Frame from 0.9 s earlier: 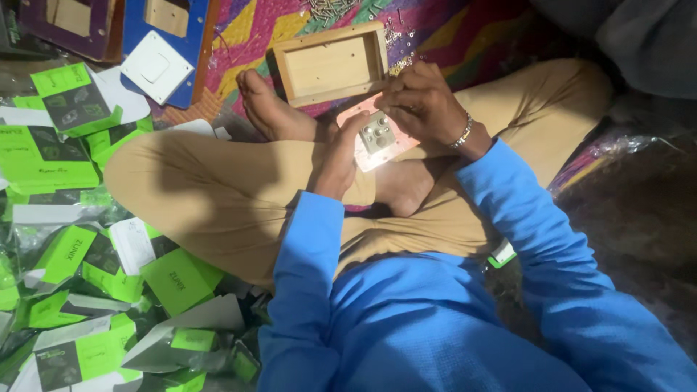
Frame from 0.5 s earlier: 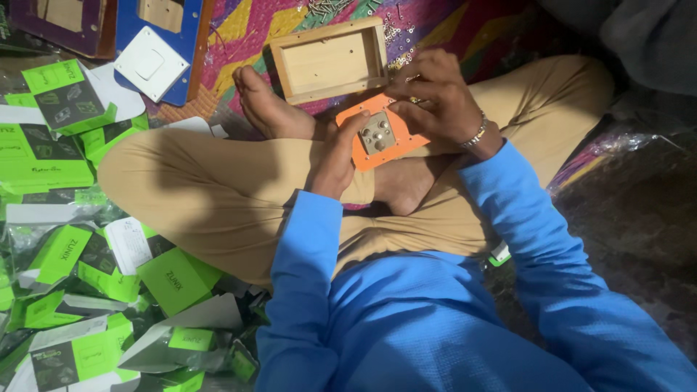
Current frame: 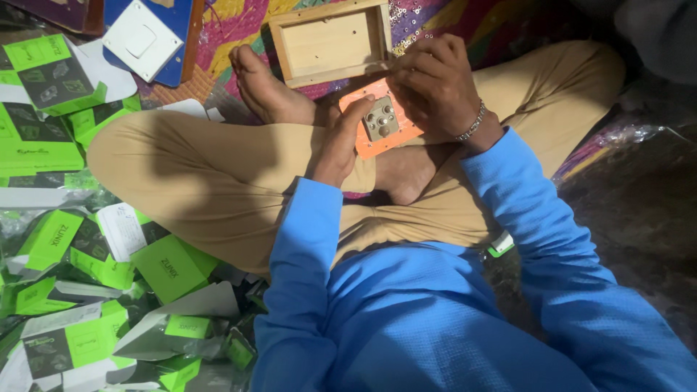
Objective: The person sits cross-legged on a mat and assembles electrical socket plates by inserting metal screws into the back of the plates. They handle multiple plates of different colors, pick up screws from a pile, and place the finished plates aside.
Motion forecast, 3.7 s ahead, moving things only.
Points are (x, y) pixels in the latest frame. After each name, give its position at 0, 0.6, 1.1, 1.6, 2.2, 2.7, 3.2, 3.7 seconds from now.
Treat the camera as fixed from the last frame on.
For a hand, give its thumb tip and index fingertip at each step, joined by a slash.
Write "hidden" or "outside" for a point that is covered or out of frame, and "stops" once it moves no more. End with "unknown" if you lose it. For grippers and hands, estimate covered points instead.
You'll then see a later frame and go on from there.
orange socket plate: (386, 115) (391, 119) (395, 118) stops
left hand: (368, 99)/(362, 94) (374, 103)/(372, 99) (381, 101)/(388, 97) (381, 97)/(387, 92) (382, 98)/(381, 96) (384, 98)/(383, 93) (383, 99)/(378, 94) (383, 94)/(394, 93)
right hand: (395, 85)/(394, 79) (404, 97)/(399, 91) (407, 92)/(406, 88) (400, 89)/(402, 93) (401, 96)/(396, 94) (401, 92)/(409, 93) (403, 91)/(407, 91) (408, 102)/(403, 94)

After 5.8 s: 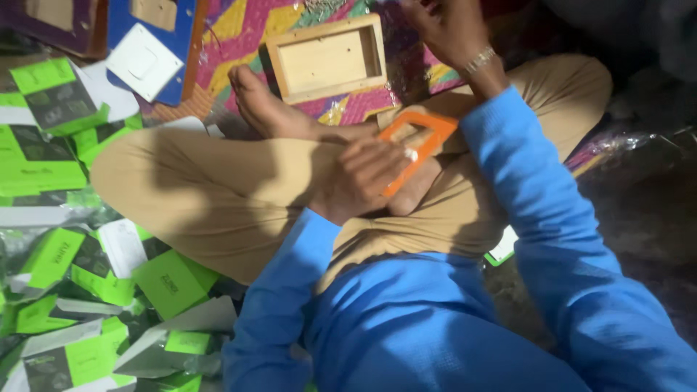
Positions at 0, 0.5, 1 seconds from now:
left hand: (395, 177)/(407, 155) (409, 188)/(395, 152) (399, 174)/(372, 116)

